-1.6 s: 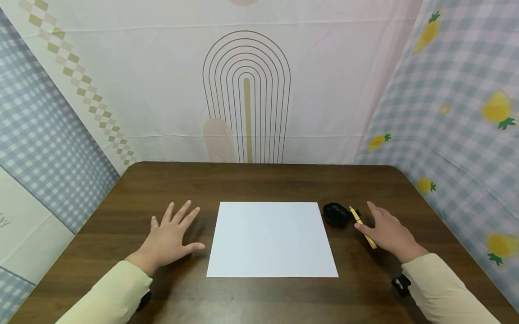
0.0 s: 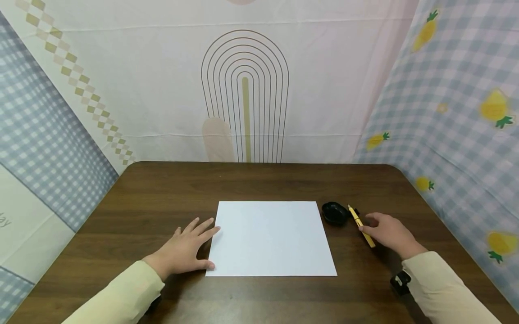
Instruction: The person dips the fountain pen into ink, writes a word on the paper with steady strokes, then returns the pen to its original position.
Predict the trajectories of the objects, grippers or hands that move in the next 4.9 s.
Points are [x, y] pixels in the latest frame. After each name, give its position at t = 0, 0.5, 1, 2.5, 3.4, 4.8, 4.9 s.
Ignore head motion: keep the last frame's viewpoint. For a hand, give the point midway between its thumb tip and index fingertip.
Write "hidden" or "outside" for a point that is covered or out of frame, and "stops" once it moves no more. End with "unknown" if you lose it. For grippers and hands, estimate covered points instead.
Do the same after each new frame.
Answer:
yellow fountain pen: [361, 226] [361, 226] [361, 226] [361, 226] [363, 223] [360, 213] [360, 213]

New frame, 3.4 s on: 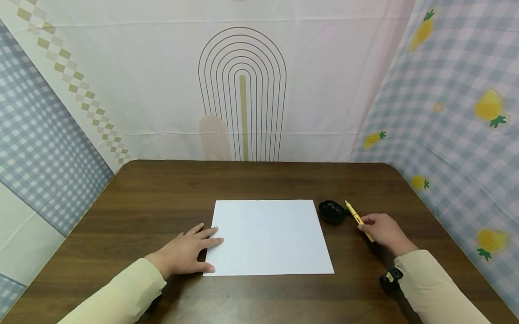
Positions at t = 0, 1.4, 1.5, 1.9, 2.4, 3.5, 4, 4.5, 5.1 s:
yellow fountain pen: [359, 221] [356, 212] [356, 212] [354, 212] [353, 212] [352, 212] stops
right hand: [362, 224] [359, 216] [359, 215] [357, 216] [356, 215] [356, 215] stops

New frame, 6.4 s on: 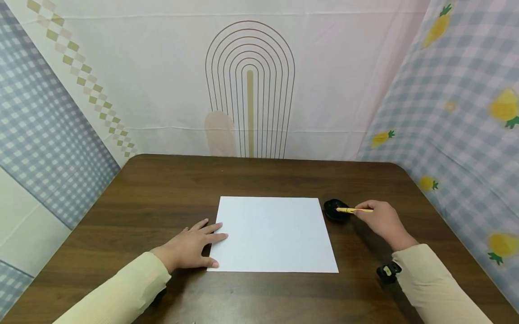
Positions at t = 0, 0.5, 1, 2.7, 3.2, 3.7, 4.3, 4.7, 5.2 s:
yellow fountain pen: [354, 210] [355, 208] [354, 206] [350, 201] [348, 200] [346, 198] [346, 200] [349, 200] [355, 193]
right hand: [356, 211] [356, 208] [356, 207] [350, 201] [348, 199] [344, 198] [343, 200] [346, 200] [352, 192]

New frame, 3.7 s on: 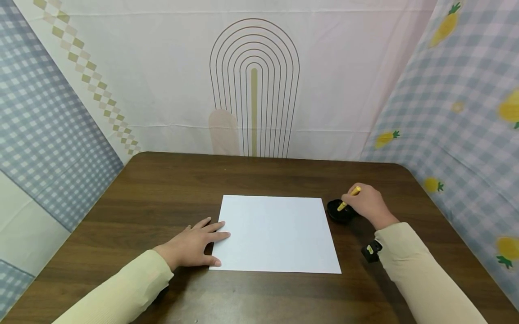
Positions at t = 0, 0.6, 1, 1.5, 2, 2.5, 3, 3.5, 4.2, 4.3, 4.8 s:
yellow fountain pen: [349, 199] [350, 200] [353, 200] [359, 194] [351, 191] [341, 193] [325, 194] [313, 195] [297, 198] [296, 199] [288, 200]
right hand: [348, 199] [346, 201] [350, 201] [356, 193] [348, 189] [336, 192] [322, 193] [311, 194] [295, 197] [294, 197] [287, 199]

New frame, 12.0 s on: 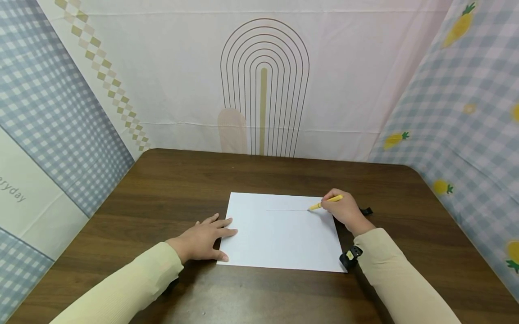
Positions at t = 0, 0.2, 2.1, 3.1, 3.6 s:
yellow fountain pen: [325, 203] [325, 203] [307, 194] stops
right hand: [323, 203] [324, 203] [306, 192] stops

